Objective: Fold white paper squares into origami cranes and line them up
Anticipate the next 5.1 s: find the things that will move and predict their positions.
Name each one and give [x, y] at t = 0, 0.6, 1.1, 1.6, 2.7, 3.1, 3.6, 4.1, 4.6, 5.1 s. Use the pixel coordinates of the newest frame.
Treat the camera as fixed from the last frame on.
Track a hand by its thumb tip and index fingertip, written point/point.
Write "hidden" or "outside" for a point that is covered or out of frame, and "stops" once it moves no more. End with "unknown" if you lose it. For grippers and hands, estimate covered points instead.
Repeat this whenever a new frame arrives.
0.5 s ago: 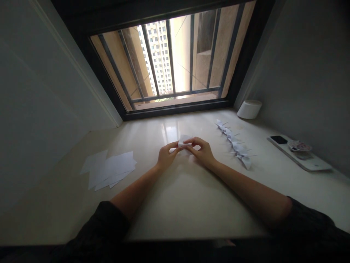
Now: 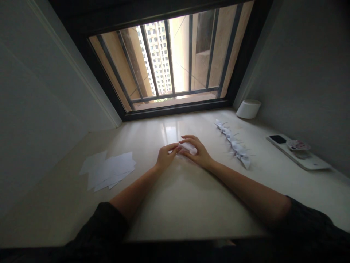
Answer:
right hand: [182, 152]/[180, 144] [180, 157]/[178, 145] [182, 151]/[182, 148] [185, 145]/[187, 144] [186, 144]/[184, 139] [185, 147]/[183, 138] [185, 146]/[183, 138] [185, 145]/[185, 137] [182, 149]/[185, 150] [182, 149]/[188, 154]

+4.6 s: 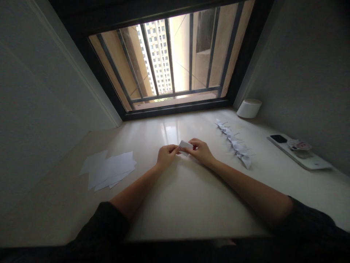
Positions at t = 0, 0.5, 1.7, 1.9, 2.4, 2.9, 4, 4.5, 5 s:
right hand: [182, 149]/[186, 150] [182, 149]/[188, 153] [183, 151]/[191, 154] [183, 150]/[193, 155] [185, 147]/[190, 152] [186, 145]/[193, 151] [189, 141]/[189, 144] [183, 149]/[184, 149] [184, 147]/[183, 149]

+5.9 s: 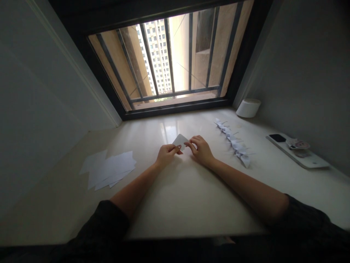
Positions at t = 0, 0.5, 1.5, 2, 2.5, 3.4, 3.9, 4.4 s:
left hand: [181, 147]/[182, 152] [178, 144]/[175, 155] [176, 143]/[179, 154] [178, 143]/[179, 148] [178, 145]/[179, 150] [182, 147]/[182, 145] [178, 144]/[178, 144] [179, 145]/[177, 143]
right hand: [185, 143]/[187, 148] [182, 149]/[183, 148] [186, 144]/[187, 137] [183, 149]/[182, 141] [182, 156]/[181, 142] [184, 145]/[185, 146] [184, 145]/[184, 143] [184, 145]/[184, 143]

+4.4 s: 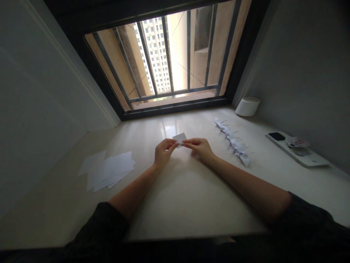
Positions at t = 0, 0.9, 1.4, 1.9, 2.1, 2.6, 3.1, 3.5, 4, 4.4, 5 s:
left hand: [178, 145]/[176, 143] [177, 143]/[176, 144] [179, 145]/[172, 141] [177, 143]/[169, 143] [176, 142]/[167, 142] [175, 144]/[175, 144] [176, 143]/[172, 137] [178, 144]/[174, 136] [176, 144]/[180, 141] stops

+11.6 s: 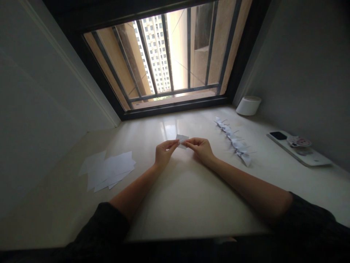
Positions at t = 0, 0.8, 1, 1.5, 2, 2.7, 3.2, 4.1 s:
left hand: [179, 144]/[179, 140] [180, 145]/[179, 142] [180, 145]/[179, 142] [182, 147]/[174, 136] [181, 145]/[181, 146] [183, 148]/[183, 146] [181, 145]/[182, 147] [180, 146]/[179, 139]
right hand: [184, 143]/[184, 144] [183, 145]/[184, 145] [184, 145]/[188, 142] [186, 143]/[193, 142] [185, 143]/[193, 141] [186, 142]/[193, 140] [185, 143]/[192, 140] [185, 145]/[183, 142]

